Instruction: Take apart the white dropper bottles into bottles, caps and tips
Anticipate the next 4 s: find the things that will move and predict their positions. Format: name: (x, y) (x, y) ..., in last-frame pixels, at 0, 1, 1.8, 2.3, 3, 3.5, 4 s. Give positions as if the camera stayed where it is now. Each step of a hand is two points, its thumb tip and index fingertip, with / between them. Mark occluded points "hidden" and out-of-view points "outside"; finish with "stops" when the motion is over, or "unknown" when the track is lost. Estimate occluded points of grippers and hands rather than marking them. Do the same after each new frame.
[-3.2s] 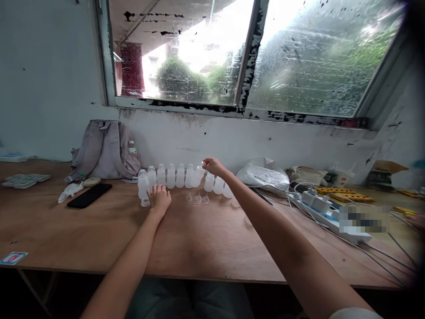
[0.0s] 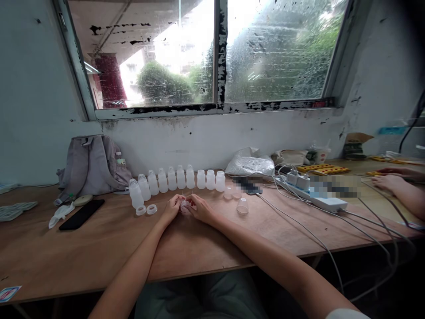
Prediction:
translucent white bottle: (201, 180) (201, 180) (201, 180) (201, 180) (201, 178) (205, 190) (193, 198)
white screw ring: (185, 205) (189, 203) (190, 203) (189, 201) (177, 195) (178, 196) (181, 196)
clear silicone tip: (187, 208) (192, 203) (192, 202) (195, 200) (175, 191) stops
left hand: (182, 197)/(185, 199) (187, 205)/(192, 200) (188, 207)/(193, 200) (189, 197)/(187, 195) (175, 193)/(174, 194) (175, 193)/(174, 194) (177, 193)/(178, 195)
right hand: (188, 206)/(186, 202) (193, 203)/(191, 196) (195, 203)/(192, 196) (197, 199)/(194, 197) (198, 183)/(199, 172) (204, 182)/(205, 181) (192, 201)/(194, 195)

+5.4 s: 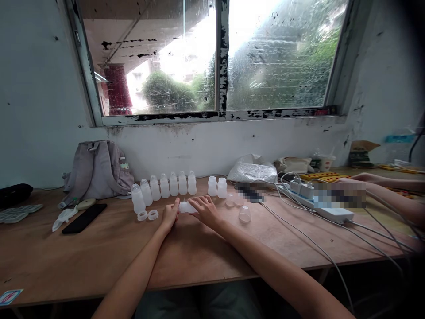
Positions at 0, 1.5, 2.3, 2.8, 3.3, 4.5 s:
clear dome cap: (244, 214) (244, 214) (244, 214) (244, 214) (218, 199) (186, 193)
white screw ring: (183, 207) (185, 204) (185, 202) (184, 200) (184, 201) (189, 200)
left hand: (178, 199)/(178, 213) (188, 204)/(188, 201) (185, 201)/(185, 204) (187, 197)/(188, 194) (189, 200)/(189, 198) (196, 217)/(195, 207)
right hand: (191, 213)/(188, 201) (189, 212)/(192, 202) (183, 221)/(187, 205) (184, 210)/(187, 206) (213, 201)/(214, 201) (186, 195)/(185, 191)

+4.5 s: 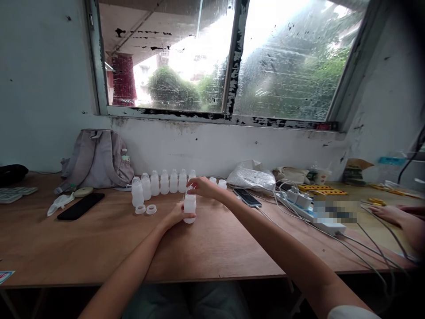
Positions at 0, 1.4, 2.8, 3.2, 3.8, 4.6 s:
translucent white bottle: (189, 210) (189, 208) (201, 184) stops
clear dome cap: (190, 191) (191, 192) (202, 173) stops
white screw ring: (151, 209) (151, 209) hidden (176, 207) (179, 202) (181, 208)
clear silicone tip: hidden hidden (191, 204) (191, 205) (182, 212) (183, 209)
left hand: (196, 216)/(195, 206) (192, 218)/(191, 212) (177, 208)/(178, 200) (181, 210)/(175, 204) (182, 203)/(179, 198) (184, 203)/(180, 207)
right hand: (188, 193)/(187, 188) (186, 212)/(190, 191) (198, 190)/(201, 193) (191, 202)/(192, 201) (181, 214)/(180, 209) (188, 211)/(182, 203)

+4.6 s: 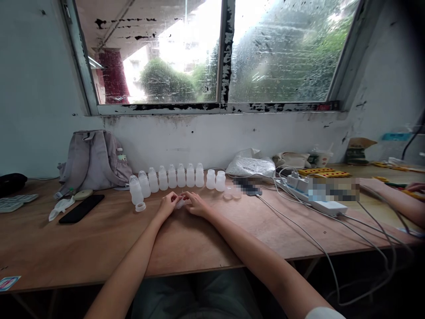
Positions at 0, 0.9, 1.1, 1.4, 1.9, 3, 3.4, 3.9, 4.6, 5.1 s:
translucent white bottle: (211, 179) (211, 179) (211, 179) (211, 179) (211, 179) (187, 199) stops
white screw ring: (179, 203) (184, 201) (185, 199) (187, 198) (176, 191) (178, 195) stops
clear silicone tip: (182, 204) (187, 200) (188, 198) (192, 196) (174, 188) (174, 193) (175, 192) hidden hidden hidden
left hand: (182, 197)/(179, 201) (184, 203)/(187, 196) (184, 205)/(188, 195) (187, 196)/(184, 191) (174, 190)/(173, 191) (175, 190)/(172, 190) (177, 190)/(177, 193) stops
right hand: (188, 205)/(181, 198) (188, 199)/(188, 195) (190, 198)/(188, 193) (195, 197)/(192, 193) (201, 189)/(205, 178) (185, 206)/(187, 192) stops

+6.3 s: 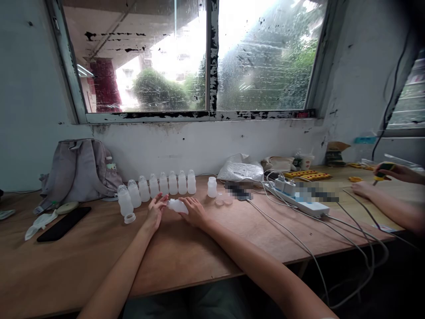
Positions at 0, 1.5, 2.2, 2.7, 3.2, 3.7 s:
clear dome cap: (219, 199) (208, 201) (179, 189) (177, 193) stops
left hand: (167, 201)/(163, 195) (180, 207)/(175, 197) (185, 217)/(182, 204) stops
right hand: (180, 213)/(178, 199) (205, 199)/(205, 196) (179, 185)/(178, 182) (176, 191)/(176, 189) (174, 194)/(175, 190) (176, 196)/(178, 193)

